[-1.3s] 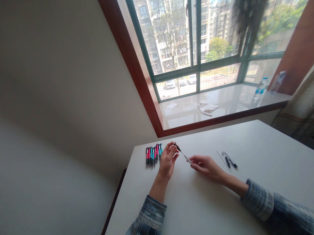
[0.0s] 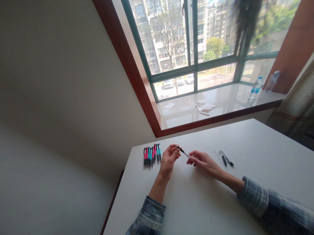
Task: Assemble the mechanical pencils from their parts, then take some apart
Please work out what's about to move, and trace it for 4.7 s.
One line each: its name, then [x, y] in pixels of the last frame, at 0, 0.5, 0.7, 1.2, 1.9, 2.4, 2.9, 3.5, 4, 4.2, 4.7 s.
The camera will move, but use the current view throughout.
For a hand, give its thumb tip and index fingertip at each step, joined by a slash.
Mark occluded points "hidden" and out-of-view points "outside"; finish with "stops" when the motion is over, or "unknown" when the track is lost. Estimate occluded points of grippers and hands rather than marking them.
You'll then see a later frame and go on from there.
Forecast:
right hand: [190, 157]/[188, 159] [190, 157]/[190, 162] [190, 156]/[189, 161] [191, 156]/[189, 160] [192, 156]/[190, 161] [192, 156]/[190, 160] [191, 155]/[189, 164] [190, 156]/[192, 164] [192, 153]/[189, 163] [191, 155]/[190, 163] [191, 157]/[189, 168]

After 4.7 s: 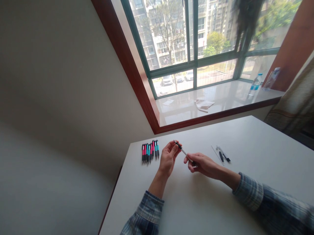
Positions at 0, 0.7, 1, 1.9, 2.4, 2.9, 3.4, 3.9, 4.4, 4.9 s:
white mechanical pencil with black grip: [185, 153] [185, 154] [185, 153] [181, 152] [181, 153] [186, 148] [186, 149] [188, 151] [177, 144] [161, 146]
left hand: [179, 146]/[178, 143] [179, 145]/[180, 143] [178, 144]/[179, 141] [174, 142]/[176, 143] [176, 143]/[178, 144] [183, 149]/[182, 144] [187, 154]/[188, 149] [190, 157]/[190, 149] [176, 150]/[178, 148] [161, 148]/[164, 147]
right hand: [188, 153]/[186, 164] [186, 157]/[183, 165] [186, 157]/[184, 164] [185, 161]/[181, 149] [184, 168]/[180, 166] [195, 143]/[189, 146] [196, 141]/[191, 145] [193, 146]/[189, 145] [192, 147]/[189, 143] [189, 153]/[186, 154]

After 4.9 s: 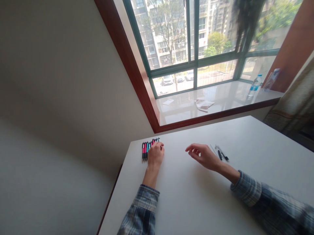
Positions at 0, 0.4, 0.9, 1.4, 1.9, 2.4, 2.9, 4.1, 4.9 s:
black pencil grip section: [220, 155] [220, 155] [220, 155] [220, 155] [220, 155] [220, 155] [220, 155] [210, 155] [195, 156]
small silver pencil tip cone: [217, 147] [217, 147] [217, 147] [217, 147] [217, 147] [210, 150] [211, 152] [212, 153] [200, 154]
left hand: [161, 147]/[165, 146] [161, 150]/[163, 149] [171, 153]/[174, 153] [180, 157]/[183, 157] [183, 159]/[187, 160] [183, 159]/[187, 160] [201, 161]/[200, 157] [210, 157]/[210, 155] [193, 156]/[195, 155]
right hand: [189, 152]/[187, 153] [203, 140]/[200, 140] [211, 145]/[213, 146] [213, 149]/[215, 150] [212, 146]/[214, 147] [210, 147]/[212, 148] [210, 149]/[214, 151] [210, 148]/[212, 148] [200, 154]/[199, 152]

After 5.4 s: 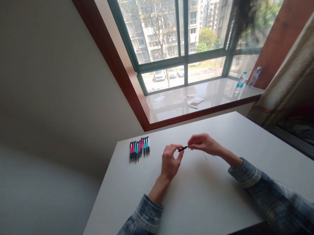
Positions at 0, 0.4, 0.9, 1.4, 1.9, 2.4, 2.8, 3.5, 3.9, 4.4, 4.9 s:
black pencil grip section: [183, 149] [183, 149] [183, 149] [183, 149] [183, 149] [183, 149] [183, 150] [177, 149] [176, 152] [177, 152] [178, 155]
thin inner lead tube: [206, 157] [206, 157] [206, 157] [206, 157] [206, 157] [206, 157] [206, 157] [206, 157] [201, 154] [196, 150] [183, 145]
left hand: [182, 150]/[184, 149] [182, 151]/[184, 149] [183, 151]/[184, 149] [183, 150]/[184, 149] [184, 151]/[185, 149] [184, 151]/[185, 150] [184, 152]/[186, 151] [179, 149]/[182, 150] [179, 150]/[183, 152] [185, 150]/[184, 150] [185, 150]/[187, 156]
right hand: [189, 148]/[189, 146] [189, 148]/[189, 146] [188, 147]/[189, 147] [188, 147]/[188, 148] [188, 147]/[191, 150] [188, 147]/[194, 152] [188, 145]/[196, 152] [198, 139]/[198, 140] [199, 143]/[197, 142] [191, 145]/[187, 145] [192, 142]/[190, 138]

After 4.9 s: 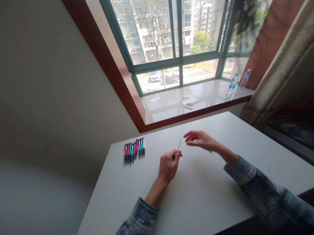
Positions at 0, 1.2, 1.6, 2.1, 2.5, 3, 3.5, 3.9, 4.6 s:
white pencil barrel with black clip: [207, 149] [207, 149] [207, 149] [207, 149] [207, 149] [207, 149] [207, 149] [207, 149] [188, 151]
thin inner lead tube: [179, 147] [180, 150] [183, 148] [184, 149] [183, 150] [182, 151] [173, 147] [170, 145] [173, 146]
left hand: [181, 152]/[182, 158] [181, 154]/[183, 161] [184, 155]/[184, 162] [184, 155]/[184, 162] [184, 155]/[185, 162] [184, 154]/[185, 160] [176, 149]/[176, 158] [174, 148]/[176, 158] [178, 148]/[179, 153]
right hand: [187, 144]/[185, 140] [191, 141]/[188, 142] [188, 139]/[186, 138] [188, 141]/[185, 141] [187, 145]/[182, 142] [186, 147]/[183, 146] [203, 148]/[203, 147] [199, 138]/[200, 140] [183, 142]/[184, 142]

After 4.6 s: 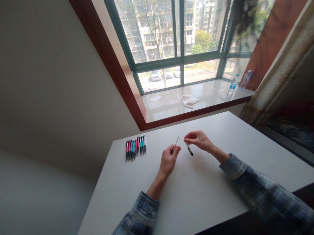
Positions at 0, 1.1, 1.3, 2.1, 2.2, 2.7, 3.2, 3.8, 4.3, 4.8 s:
black pencil grip section: [172, 151] [170, 150] [171, 150] hidden hidden hidden hidden hidden hidden [162, 145]
white pencil barrel with black clip: [189, 149] [181, 146] [181, 145] [178, 140] [178, 141] [174, 151] [174, 151] [175, 149] [175, 149] [178, 144]
thin inner lead tube: [176, 144] [174, 141] [175, 140] [169, 137] [166, 135] [162, 132] [166, 133] [173, 136] [171, 138] [175, 134]
left hand: [180, 146]/[181, 151] [183, 147]/[182, 150] [183, 147]/[183, 150] [172, 140]/[174, 142] [168, 138]/[171, 141] [165, 135]/[169, 133] [169, 137]/[173, 135] [177, 140]/[180, 137] [173, 139]/[174, 139] [162, 139]/[160, 140]
right hand: [185, 141]/[185, 140] [185, 129]/[183, 129] [182, 133]/[180, 132] [179, 138]/[177, 137] [179, 138]/[177, 137] [174, 150]/[173, 150] [172, 149]/[171, 151] [174, 146]/[171, 146] [174, 146]/[172, 147] [177, 142]/[176, 143]

